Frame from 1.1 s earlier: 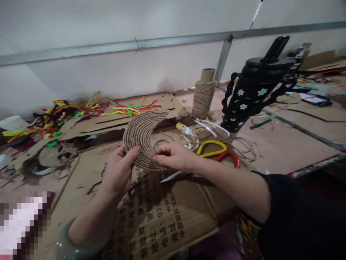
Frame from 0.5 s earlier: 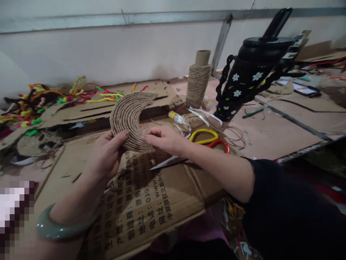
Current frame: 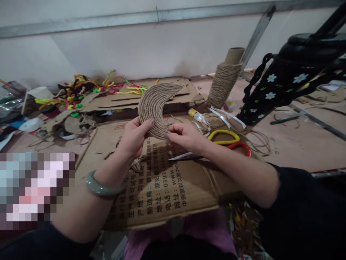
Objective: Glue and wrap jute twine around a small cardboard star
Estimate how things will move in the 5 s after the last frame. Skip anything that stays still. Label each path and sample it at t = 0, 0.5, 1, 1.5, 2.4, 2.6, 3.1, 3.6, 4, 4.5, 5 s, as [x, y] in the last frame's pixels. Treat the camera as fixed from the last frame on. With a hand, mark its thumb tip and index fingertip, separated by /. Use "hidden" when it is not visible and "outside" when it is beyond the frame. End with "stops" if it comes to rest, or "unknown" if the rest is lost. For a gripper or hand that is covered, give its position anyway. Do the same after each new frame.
twine-covered crescent moon: [151, 103] [154, 103] [167, 106] [172, 103] [163, 103] [164, 103] [166, 112] [174, 111] stops
left hand: [157, 119]/[155, 117] [161, 124]/[160, 121] [167, 131]/[167, 126] [168, 132]/[167, 129] [149, 121]/[148, 123] [149, 123]/[149, 125] [151, 124]/[149, 123] [149, 120]/[152, 124] [157, 127]/[154, 132] [157, 127]/[155, 131] [148, 119]/[151, 124]
right hand: [167, 135]/[169, 140] [166, 131]/[168, 137] [168, 126]/[168, 129] [170, 120]/[171, 124] [183, 111]/[184, 115] [186, 107]/[186, 112] [180, 113]/[180, 116] [184, 112]/[184, 110] stops

